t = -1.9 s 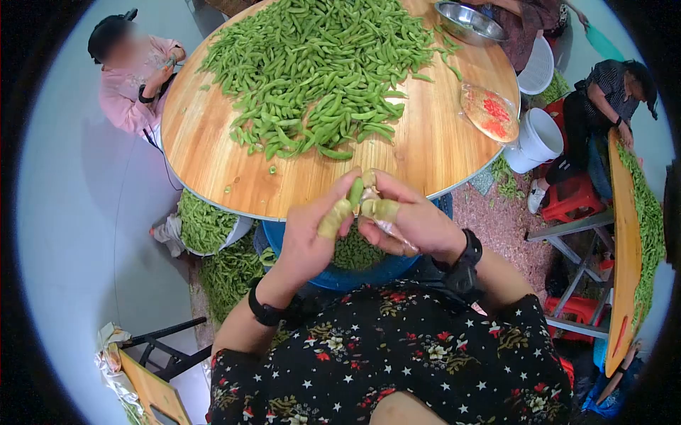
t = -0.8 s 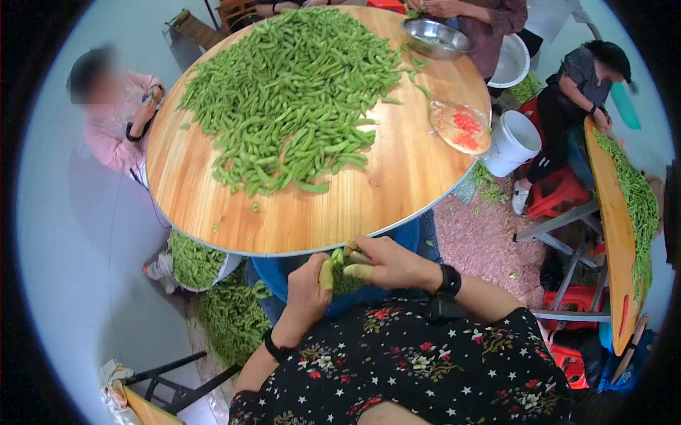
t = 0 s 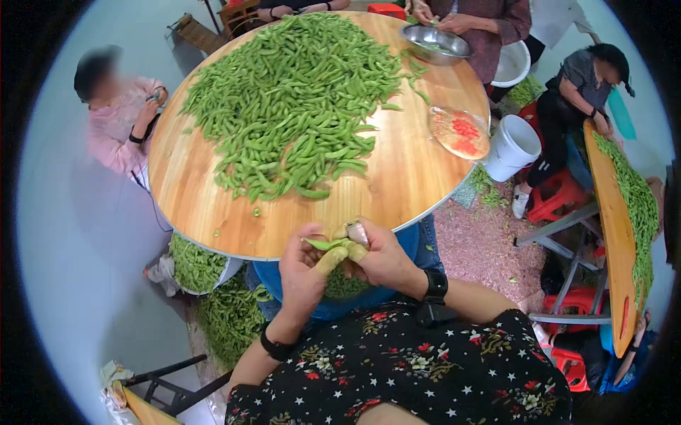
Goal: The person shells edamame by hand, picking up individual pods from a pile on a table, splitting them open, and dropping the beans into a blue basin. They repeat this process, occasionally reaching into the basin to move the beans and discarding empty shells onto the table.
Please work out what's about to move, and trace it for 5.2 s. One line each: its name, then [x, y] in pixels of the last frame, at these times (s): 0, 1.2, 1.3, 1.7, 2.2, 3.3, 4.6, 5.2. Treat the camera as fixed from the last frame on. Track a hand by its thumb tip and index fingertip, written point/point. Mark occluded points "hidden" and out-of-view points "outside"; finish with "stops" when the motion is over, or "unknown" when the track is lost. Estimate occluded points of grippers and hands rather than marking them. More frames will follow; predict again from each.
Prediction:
small knife with wrapped handle: [358, 234] [368, 243] [369, 243] [365, 250] [357, 261] [364, 266] [350, 237] [355, 264]
green edamame pod: [325, 244] [341, 256] [336, 254] [341, 264] [340, 274] hidden hidden hidden
left hand: [337, 250]/[325, 231] [339, 275]/[338, 268] [331, 271]/[332, 260] [343, 276]/[342, 260] [341, 288]/[339, 284] [302, 115]/[303, 109] [318, 237]/[326, 210] [320, 245]/[320, 228]
right hand: [340, 247]/[342, 248] [347, 253]/[342, 256] [348, 249]/[345, 252] [349, 270]/[352, 259] [348, 279]/[347, 270] [357, 273]/[353, 280] [337, 231]/[330, 228] [334, 238]/[327, 244]

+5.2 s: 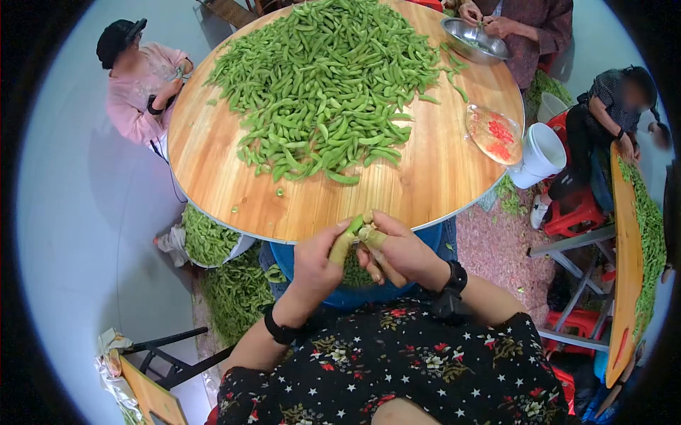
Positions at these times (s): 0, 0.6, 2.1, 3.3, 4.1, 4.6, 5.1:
small knife with wrapped handle: [381, 258] [370, 230] [373, 226] [356, 213] [320, 259] [346, 252] [369, 230]
green edamame pod: hidden hidden hidden [334, 186] [297, 243] [321, 224] [350, 219]
left hand: [346, 235]/[349, 216] [353, 245]/[358, 226] [249, 119]/[248, 106] [322, 205]/[326, 178] [287, 257]/[297, 230] [325, 247]/[313, 226] [338, 225]/[343, 214]
right hand: [362, 229]/[354, 234] [362, 240]/[368, 228] [366, 233]/[367, 240] [347, 201]/[344, 209] [305, 245]/[293, 244] [331, 232]/[328, 237] [363, 231]/[362, 235]

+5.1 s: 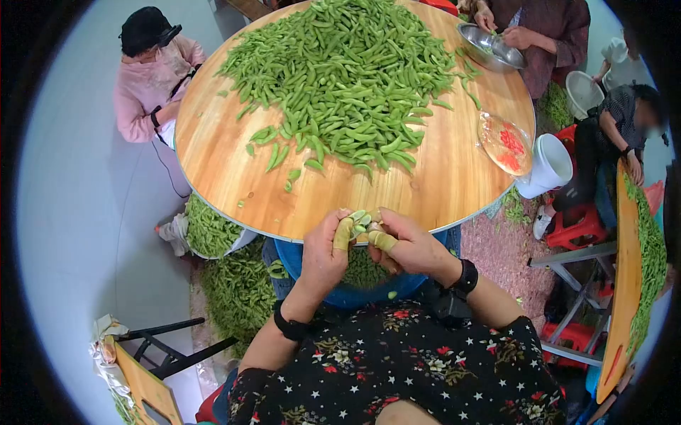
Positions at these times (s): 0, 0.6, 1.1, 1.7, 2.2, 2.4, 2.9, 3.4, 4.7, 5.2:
small knife with wrapped handle: [378, 234] [388, 224] [381, 207] [372, 211] [384, 234] [390, 246] [382, 253] [381, 221] hidden hidden
green edamame pod: [359, 221] [343, 210] hidden hidden hidden hidden hidden hidden hidden hidden
green edamame pod: [272, 156] [272, 156] [275, 154] [352, 190] [366, 221] [359, 212] [357, 219] [365, 225] hidden hidden
left hand: [346, 226]/[352, 216] [344, 221]/[349, 205] [274, 158]/[270, 151] [342, 200]/[342, 188] [359, 232]/[365, 202] [347, 218]/[362, 201] [347, 232]/[349, 214] [352, 241]/[363, 222] [273, 261]/[269, 239] [287, 166]/[285, 155]
right hand: [371, 235]/[369, 239] [373, 228]/[375, 227] [373, 207]/[361, 203] [364, 202]/[356, 195] [372, 230]/[362, 229] [371, 215]/[359, 214] [364, 228]/[360, 234] [365, 236]/[377, 220] [365, 268]/[363, 259] [378, 291]/[373, 287]

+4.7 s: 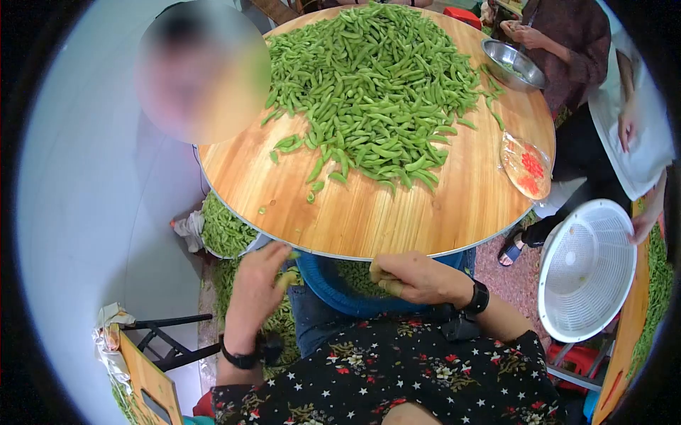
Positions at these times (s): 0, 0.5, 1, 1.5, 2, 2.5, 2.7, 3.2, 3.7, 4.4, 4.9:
small knife with wrapped handle: hidden hidden hidden hidden [385, 278] [394, 258] [387, 249] [392, 208] [402, 239] [407, 242] [414, 265]
green edamame pod: [315, 170] [318, 168] [250, 271] [311, 273] [345, 263] [392, 220] [383, 212] [373, 205] [386, 210] [398, 231] [391, 234]
left hand: [293, 271]/[291, 250] [311, 177]/[309, 166] [253, 281]/[247, 273] [315, 280]/[306, 272] [342, 274]/[343, 261] [385, 234]/[391, 217] [375, 228]/[381, 211] [370, 215]/[369, 208] [374, 224]/[381, 204] [386, 242]/[395, 209] [383, 246]/[382, 224]
right hand: [383, 284]/[381, 276] [393, 306]/[388, 303] [378, 280]/[384, 278] [378, 276]/[381, 269] [413, 287]/[406, 277] [403, 240]/[406, 228] [398, 228]/[401, 216] [394, 204]/[396, 189] [395, 227]/[386, 227] [401, 239]/[399, 235] [399, 238]/[389, 240]

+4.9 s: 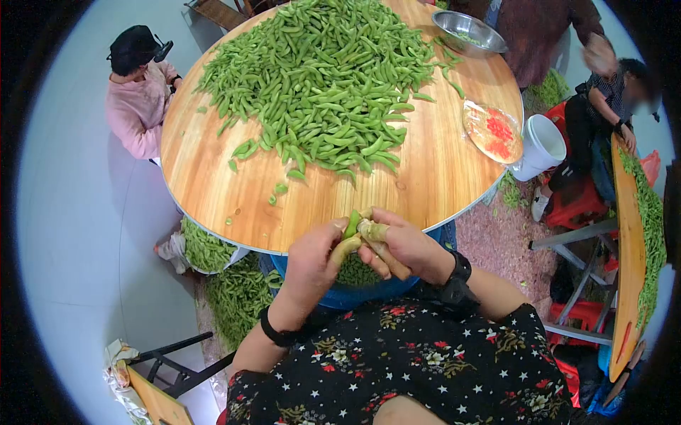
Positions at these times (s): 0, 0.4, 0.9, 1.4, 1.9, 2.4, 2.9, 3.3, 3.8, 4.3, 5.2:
small knife with wrapped handle: [383, 252] [372, 229] [357, 227] [350, 267] [355, 250] [360, 203] [363, 220] [378, 255] [370, 234] [372, 235] [376, 238]
green edamame pod: [352, 224] [351, 222] [351, 240] hidden hidden hidden hidden hidden hidden hidden hidden
green edamame pod: hidden hidden hidden hidden [287, 169] [336, 175] [350, 202] [351, 228] [352, 233] [355, 240] [354, 247]
left hand: [347, 238]/[343, 215] [337, 228]/[343, 222] [344, 257]/[349, 239] [285, 208]/[282, 192] [291, 174]/[284, 174] [326, 198]/[325, 180] [325, 232]/[338, 198] [340, 241]/[345, 219] [343, 241]/[347, 233] [350, 248]/[351, 232] [349, 252]/[351, 240]
right hand: [363, 227]/[353, 231] [363, 231]/[366, 229] [358, 239]/[359, 229] [355, 275]/[353, 267] [351, 259]/[347, 255] [353, 199]/[343, 195] [353, 216]/[347, 212] [357, 229]/[349, 232] [368, 240]/[369, 234] [374, 249]/[376, 240] [363, 249]/[358, 231]

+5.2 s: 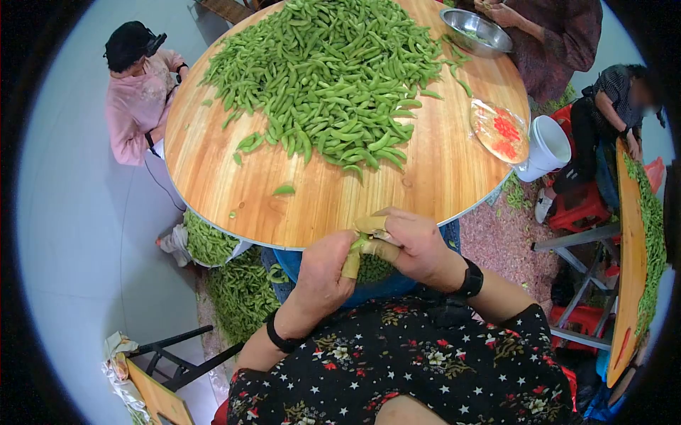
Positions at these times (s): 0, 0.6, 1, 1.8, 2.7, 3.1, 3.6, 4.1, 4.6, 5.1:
small knife with wrapped handle: [382, 235] [418, 216] [404, 225] [378, 241] [395, 261] [377, 240] [375, 253] [387, 253] [377, 255] [344, 260]
green edamame pod: [360, 243] [316, 254] hidden hidden hidden hidden hidden hidden hidden hidden
green edamame pod: [284, 190] [284, 190] [284, 190] [344, 235] [365, 256] [361, 237] [302, 251] hidden hidden hidden
green edamame pod: hidden hidden hidden hidden hidden hidden hidden hidden [296, 171] [309, 243]
left hand: [354, 248]/[356, 236] [316, 255]/[316, 246] [220, 246]/[211, 222] [332, 240]/[335, 230] [352, 265]/[357, 255] [347, 253]/[352, 237] [302, 264]/[297, 251] [266, 101]/[268, 92] [315, 187]/[303, 181] [312, 249]/[296, 242]
right hand: [369, 246]/[364, 227] [397, 233]/[389, 229] outside [374, 255]/[371, 248] [377, 252]/[380, 264] [361, 246]/[364, 250] [362, 260]/[362, 260] [378, 248]/[365, 253] [362, 237]/[350, 240] [327, 241]/[328, 242]

